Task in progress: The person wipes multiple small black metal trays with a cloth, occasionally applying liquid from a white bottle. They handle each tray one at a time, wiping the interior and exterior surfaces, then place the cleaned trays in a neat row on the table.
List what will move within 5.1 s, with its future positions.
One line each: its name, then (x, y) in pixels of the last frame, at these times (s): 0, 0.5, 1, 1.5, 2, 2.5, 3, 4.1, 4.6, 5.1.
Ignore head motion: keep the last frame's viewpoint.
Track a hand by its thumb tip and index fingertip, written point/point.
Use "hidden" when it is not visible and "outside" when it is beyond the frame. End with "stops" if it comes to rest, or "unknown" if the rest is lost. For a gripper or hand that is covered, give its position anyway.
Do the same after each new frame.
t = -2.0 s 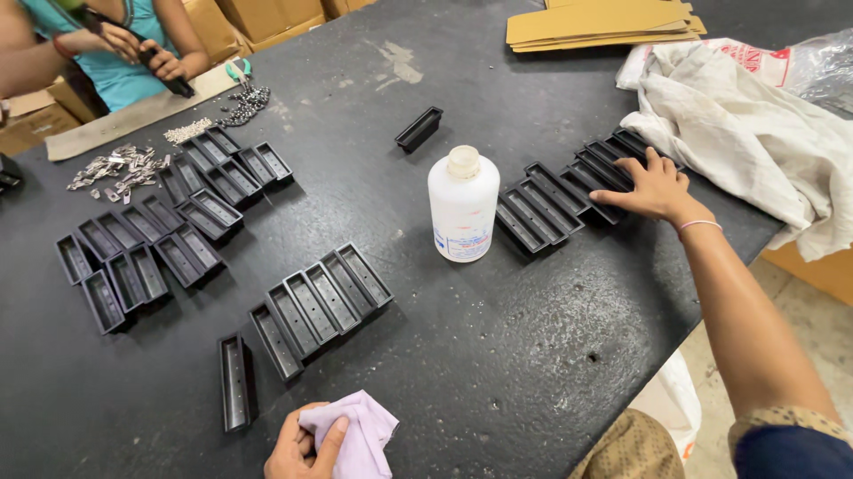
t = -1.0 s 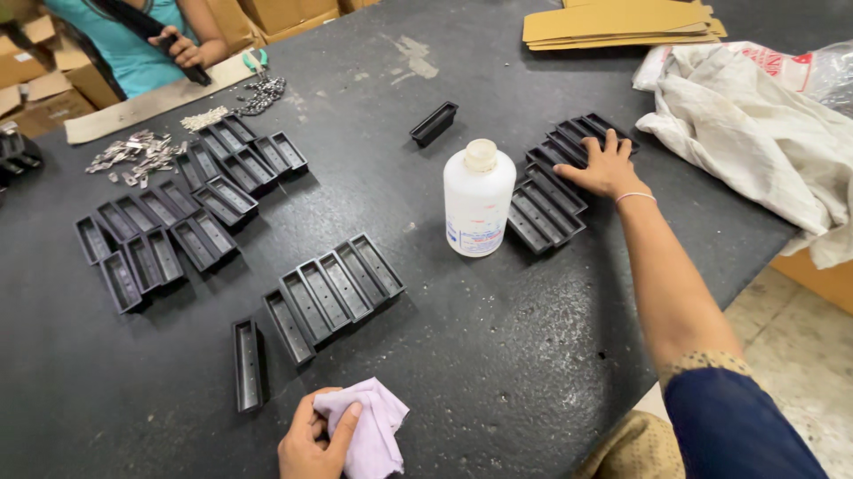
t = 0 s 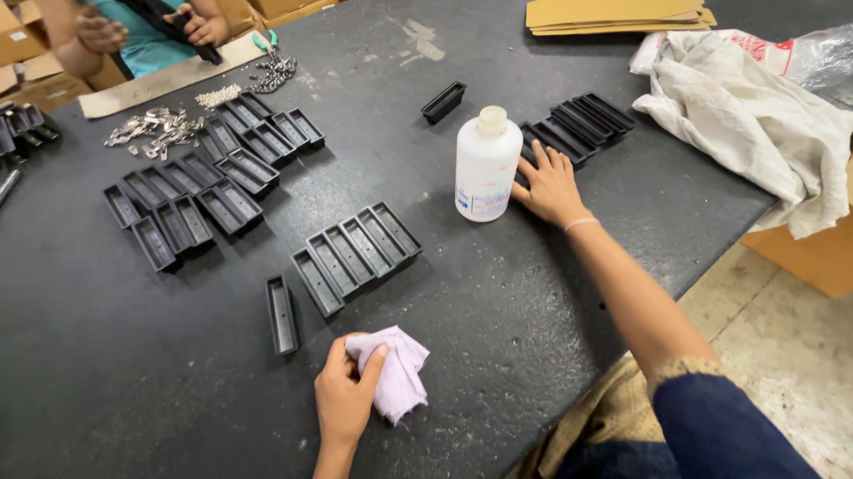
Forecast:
lilac cloth: (393, 370) (395, 366) (394, 365) (391, 372) (392, 354) (324, 334) (285, 337) hidden hidden hidden
row of black trays: (566, 136) (553, 146) (547, 154) (540, 153) (464, 190) stops
white plastic bottle: (486, 166) (486, 166) (486, 166) (486, 166) (486, 166) (486, 166) (486, 166) (445, 164) hidden hidden
left hand: (383, 349)/(370, 343) (384, 345)/(368, 339) (384, 344)/(371, 337) (381, 348)/(369, 343) (381, 337)/(371, 325) (310, 339)/(304, 305) (231, 348)/(268, 296) (184, 356)/(213, 326) (305, 281)/(264, 274) (326, 326)/(255, 304)
right hand: (501, 181)/(507, 146) (620, 57)/(599, 82) (528, 121)/(485, 121) (623, 89)/(614, 108) (503, 148)/(505, 121) (315, 333)/(293, 276) (304, 370)/(262, 342) (450, 115)/(438, 108) unknown

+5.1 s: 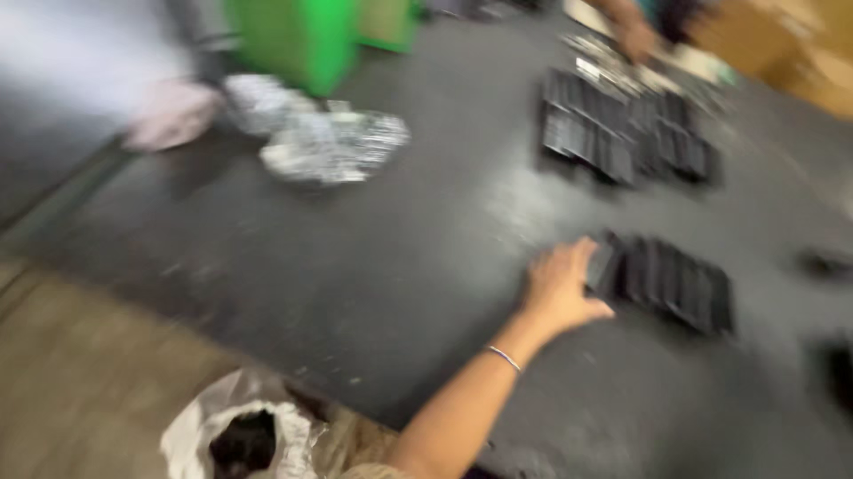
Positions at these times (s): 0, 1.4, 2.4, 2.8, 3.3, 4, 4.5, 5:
lilac cloth: hidden (748, 302) (618, 276) (619, 279) (534, 339) (612, 278) (625, 279) (534, 309)
small black tray: (598, 267) (535, 243) (562, 307) (555, 312) (527, 258) (536, 300) (545, 305) (521, 255)
left hand: (608, 311)/(591, 245) (518, 210)/(527, 218) (577, 261)/(584, 262) (569, 265)/(574, 261) (533, 217)/(542, 217) (552, 249)/(558, 249) (562, 259)/(571, 264) (521, 220)/(529, 225)

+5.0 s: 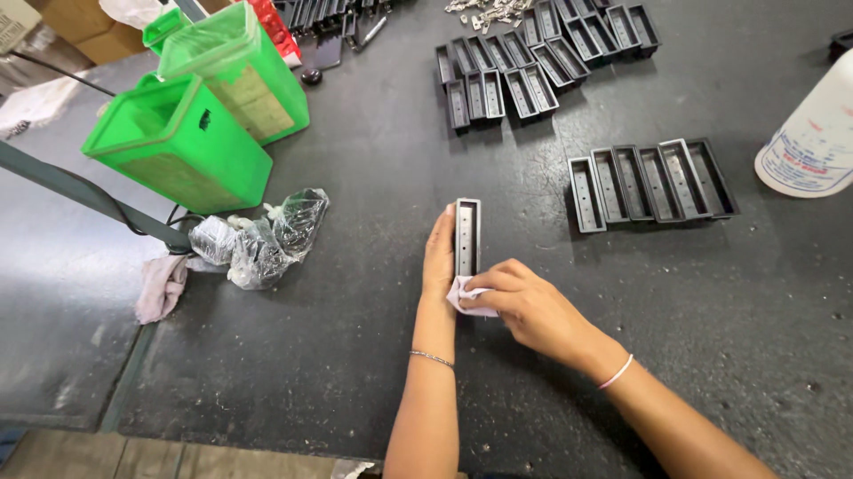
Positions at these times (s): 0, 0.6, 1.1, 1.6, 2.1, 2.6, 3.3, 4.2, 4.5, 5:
lilac cloth: (468, 297) (517, 257) (468, 278) (536, 219) (532, 220) (480, 300) (545, 242) (562, 227) (558, 232) (544, 240)
small black tray: (467, 241) (455, 238) (466, 235) (524, 278) (519, 277) (457, 243) (476, 243) (518, 256) (522, 256) (511, 249)
left hand: (448, 210)/(464, 208) (426, 205)/(443, 198) (439, 211)/(456, 208) (511, 226)/(528, 224) (507, 224)/(524, 221) (429, 215)/(445, 213) (452, 208)/(473, 198) (504, 224)/(519, 214) (518, 232)/(525, 216) (512, 231)/(516, 215)
right hand: (501, 311)/(463, 302) (524, 255)/(512, 233) (492, 300)/(473, 277) (544, 247)/(537, 217) (542, 249)/(532, 217) (503, 308)/(477, 300) (547, 232)/(544, 213) (557, 221)/(564, 197) (554, 231)/(560, 206) (551, 238)/(549, 212)

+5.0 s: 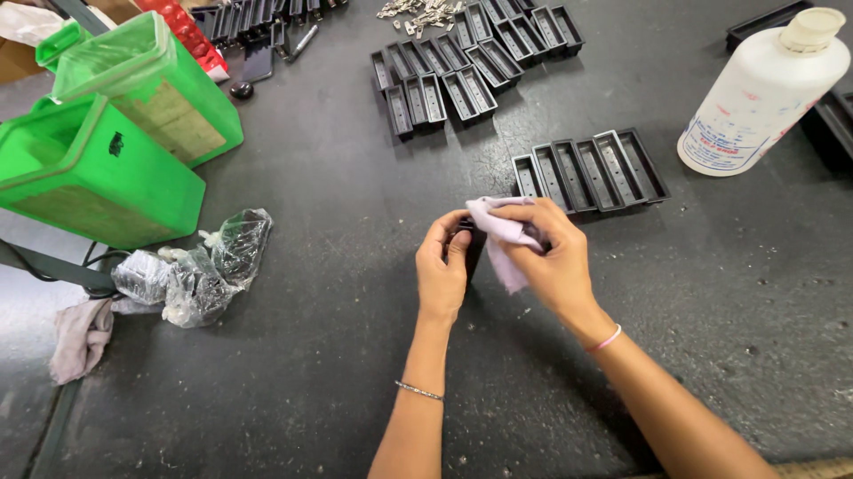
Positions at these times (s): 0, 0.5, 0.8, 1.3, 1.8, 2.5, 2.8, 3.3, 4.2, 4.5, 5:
lilac cloth: (501, 237) (516, 228) (518, 226) (521, 229) (522, 225) (530, 219) (523, 227) (517, 234) (459, 267) (455, 339) (468, 303)
small black tray: (471, 249) (482, 244) (484, 242) (474, 255) (452, 247) (433, 236) (426, 239) (428, 243) (445, 263) (416, 248) (418, 249)
left hand: (469, 231)/(471, 215) (473, 232)/(476, 215) (474, 231)/(476, 215) (455, 225)/(471, 213) (420, 218)/(453, 215) (399, 226)/(421, 212) (398, 225)/(418, 208) (395, 215)/(433, 206) (430, 223)/(455, 201) (386, 214)/(410, 189) (386, 216)/(414, 191)
right hand: (508, 234)/(504, 208) (511, 229)/(508, 204) (512, 229)/(509, 202) (519, 223)/(520, 200) (515, 216)/(521, 196) (529, 207)/(519, 187) (522, 212)/(516, 197) (514, 220)/(511, 200) (474, 284)/(451, 258) (475, 341)/(441, 339) (482, 309)/(451, 294)

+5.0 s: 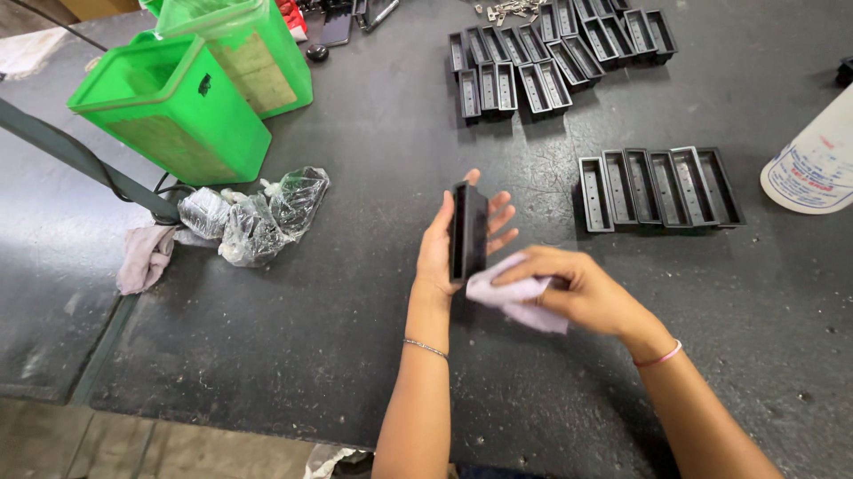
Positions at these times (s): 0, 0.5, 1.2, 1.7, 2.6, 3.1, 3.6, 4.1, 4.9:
lilac cloth: (514, 293) (584, 224) (581, 226) (559, 216) (531, 269) (530, 267) (566, 232) (555, 236) (510, 261)
small black tray: (468, 233) (485, 219) (498, 235) (534, 249) (440, 212) (448, 215) (446, 215) (446, 216) (465, 226)
left hand: (443, 194)/(475, 175) (464, 196)/(491, 199) (489, 205)/(501, 189) (547, 239)/(538, 203) (406, 201)/(419, 184) (420, 198)/(436, 188) (423, 195)/(450, 188) (423, 196)/(449, 189) (433, 214)/(443, 205)
right hand: (527, 302)/(500, 281) (585, 212)/(585, 188) (579, 217)/(581, 192) (562, 241)/(564, 203) (531, 268)/(519, 247) (531, 266)/(518, 243) (571, 224)/(562, 212) (560, 226)/(549, 213) (507, 270)/(504, 242)

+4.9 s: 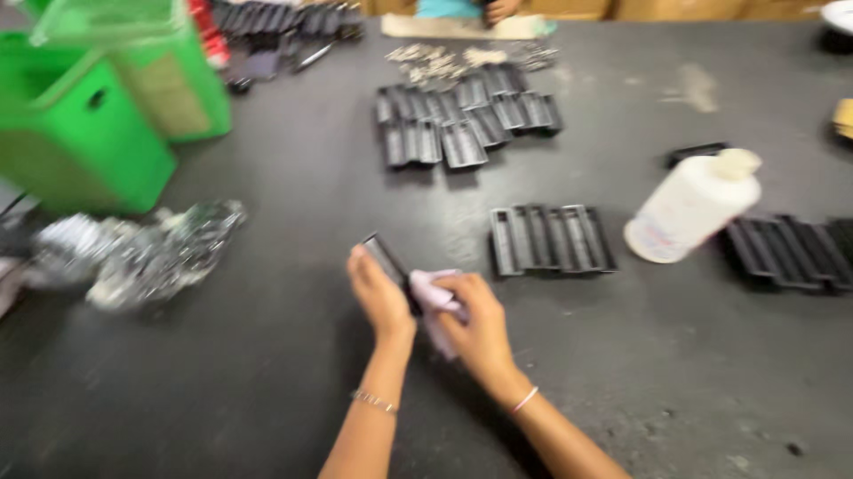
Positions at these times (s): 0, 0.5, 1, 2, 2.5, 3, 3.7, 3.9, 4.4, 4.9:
lilac cloth: (436, 303) (398, 301) (433, 274) (437, 299) (433, 298) (432, 299) (592, 234) (579, 234) (545, 239) (477, 268)
small black tray: (391, 269) (350, 264) (313, 260) (337, 206) (368, 148) (375, 140) stops
small black tray: (504, 242) (504, 242) (504, 242) (504, 242) (504, 242) (504, 242) (504, 242) (498, 246) (441, 252) (419, 282)
right hand: (432, 313)/(430, 285) (405, 321)/(411, 295) (427, 285)/(442, 268) (434, 290)/(435, 274) (432, 290)/(432, 277) (431, 292)/(430, 277) (597, 224)/(612, 216) (586, 224)/(600, 216) (549, 229)/(558, 218) (475, 258)/(480, 240)

